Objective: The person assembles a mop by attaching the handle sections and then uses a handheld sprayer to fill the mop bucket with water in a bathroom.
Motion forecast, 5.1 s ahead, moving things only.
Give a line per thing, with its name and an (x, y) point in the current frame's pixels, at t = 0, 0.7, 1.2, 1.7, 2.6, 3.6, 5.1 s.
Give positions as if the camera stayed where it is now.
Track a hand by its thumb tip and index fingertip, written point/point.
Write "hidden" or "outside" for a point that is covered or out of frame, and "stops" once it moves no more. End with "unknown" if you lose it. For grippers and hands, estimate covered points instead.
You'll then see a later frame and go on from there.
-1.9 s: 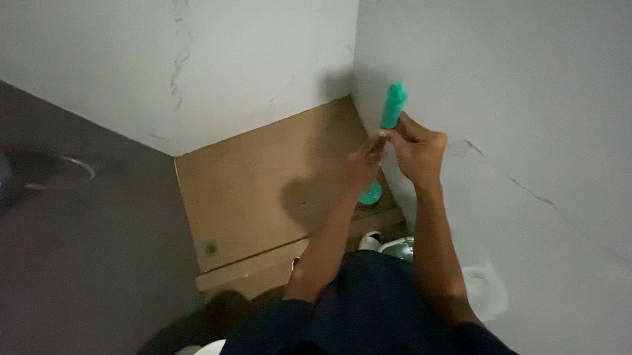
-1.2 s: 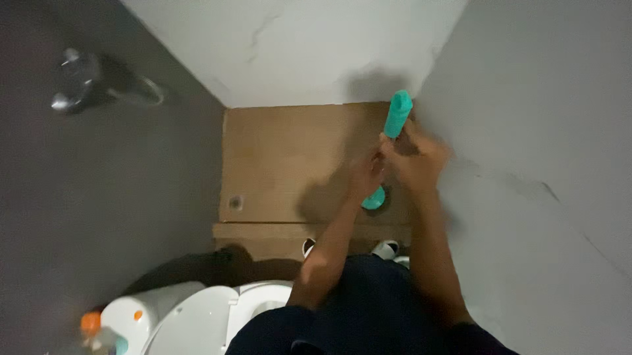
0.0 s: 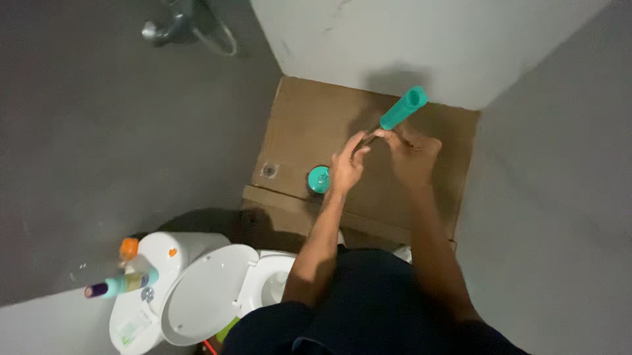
teal spin mop with metal pole: (367, 139) (540, 168) (536, 167) (417, 148) (399, 138) (524, 146) (424, 125)
left hand: (362, 148)/(362, 132) (514, 176)/(531, 157) (512, 177)/(524, 156) (409, 158)/(411, 137) (391, 146)/(391, 128) (522, 154)/(516, 145) (414, 135)/(419, 118)
right hand: (382, 129)/(387, 122) (571, 158)/(596, 141) (557, 155)/(591, 142) (432, 138)/(448, 121) (422, 126)/(433, 114) (541, 133)/(562, 120) (448, 116)/(463, 98)

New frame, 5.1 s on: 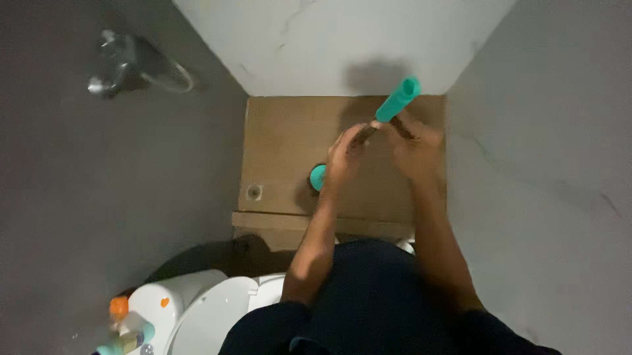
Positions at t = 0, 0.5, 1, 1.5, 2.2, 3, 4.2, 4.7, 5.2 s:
teal spin mop with metal pole: (364, 134) (463, 132) (473, 140) (376, 153) (216, 197) (205, 198) (163, 223) (152, 221) (142, 229)
left hand: (362, 143)/(363, 127) (453, 144)/(458, 124) (470, 148)/(470, 128) (380, 157)/(369, 141) (233, 193)/(220, 185) (225, 192)/(208, 190) (175, 218)/(162, 215) (166, 217)/(151, 214) (166, 221)/(149, 218)
right hand: (379, 124)/(390, 105) (483, 118)/(498, 103) (487, 121)/(507, 105) (373, 148)/(388, 120) (208, 201)/(208, 193) (190, 196)/(196, 186) (147, 223)/(148, 212) (141, 222)/(141, 211) (117, 233)/(125, 221)

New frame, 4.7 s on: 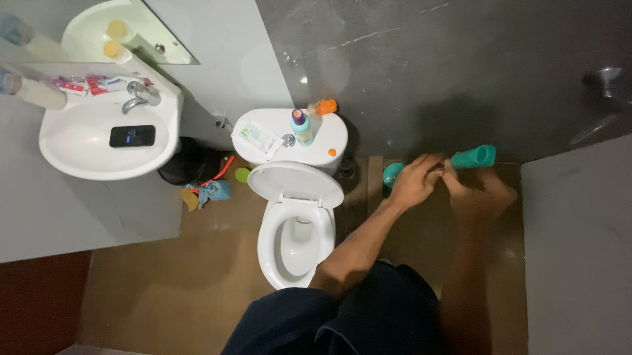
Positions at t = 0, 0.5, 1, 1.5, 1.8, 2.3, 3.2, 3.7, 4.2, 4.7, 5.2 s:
teal spin mop with metal pole: (439, 166) (431, 158) (418, 160) (436, 163) (440, 168) (441, 171) (502, 234) outside outside outside outside
left hand: (437, 171)/(441, 154) (429, 167)/(434, 150) (420, 166)/(418, 149) (434, 169)/(435, 151) (437, 171)/(441, 156) (439, 177)/(444, 162) (488, 237)/(497, 224) outside outside outside outside
right hand: (448, 165)/(463, 164) (444, 154)/(457, 158) (423, 155)/(440, 155) (447, 155)/(456, 155) (450, 167)/(466, 179) (451, 178)/(469, 166) (522, 246)/(535, 250) outside outside outside outside

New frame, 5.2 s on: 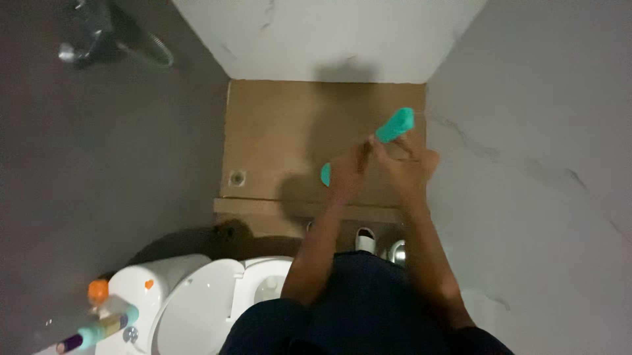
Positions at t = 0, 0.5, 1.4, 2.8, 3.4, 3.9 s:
teal spin mop with metal pole: (367, 147) (281, 151) (457, 129) (327, 126) (356, 113) (475, 101)
left hand: (370, 157)/(369, 141) (293, 156)/(287, 143) (448, 140)/(445, 122) (331, 123)/(326, 112) (359, 111)/(355, 106) (466, 110)/(463, 91)
right hand: (373, 137)/(390, 125) (285, 149)/(294, 144) (477, 112)/(496, 98) (323, 117)/(332, 110) (376, 111)/(375, 107) (508, 86)/(532, 66)

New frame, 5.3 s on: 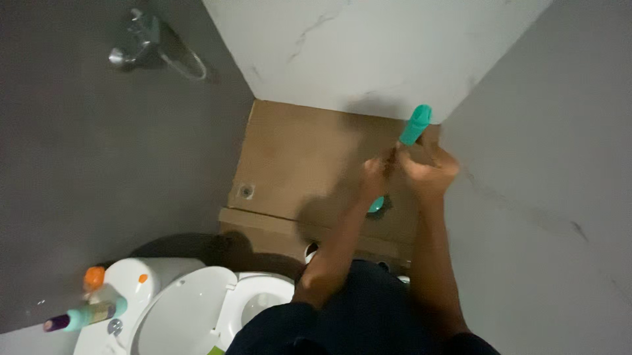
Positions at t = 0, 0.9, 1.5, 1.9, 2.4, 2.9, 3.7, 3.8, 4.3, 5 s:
teal spin mop with metal pole: (395, 157) (379, 148) (476, 153) (459, 157) (359, 155) (291, 151) (436, 155) (458, 161) (483, 174) (356, 159)
left hand: (391, 164)/(394, 149) (379, 156)/(378, 143) (468, 164)/(473, 145) (454, 164)/(455, 144) (365, 155)/(365, 150) (302, 155)/(293, 137) (433, 167)/(435, 144) (458, 170)/(456, 146) (469, 179)/(473, 159) (356, 170)/(354, 147)
right hand: (401, 140)/(417, 126) (397, 143)/(409, 131) (500, 144)/(521, 130) (472, 143)/(489, 131) (361, 143)/(369, 127) (294, 141)/(301, 131) (462, 147)/(472, 136) (490, 151)/(503, 137) (500, 157)/(526, 146) (359, 149)/(372, 131)

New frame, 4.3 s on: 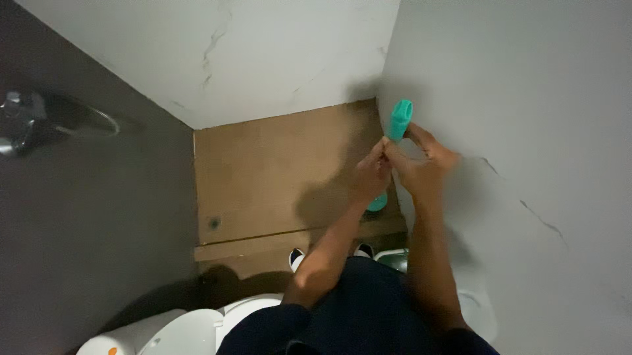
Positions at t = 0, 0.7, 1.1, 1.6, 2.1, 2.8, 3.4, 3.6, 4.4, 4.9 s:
teal spin mop with metal pole: (389, 153) (268, 171) (235, 182) (304, 159) (371, 149) (373, 133) (376, 122) (371, 122) (347, 117) (343, 103)
left hand: (388, 158)/(385, 138) (281, 178)/(270, 158) (250, 185)/(241, 164) (306, 164)/(307, 145) (370, 156)/(370, 137) (376, 136)/(371, 110) (386, 122)/(376, 80) (359, 143)/(351, 113) (357, 108)/(340, 72) (329, 150)/(330, 132)
right hand: (386, 138)/(404, 121) (256, 164)/(264, 144) (228, 175)/(233, 159) (310, 149)/(321, 132) (377, 137)/(392, 124) (377, 164)/(383, 137) (369, 133)/(374, 119) (372, 110)/(382, 92) (340, 142)/(340, 119) (337, 97)/(339, 70)

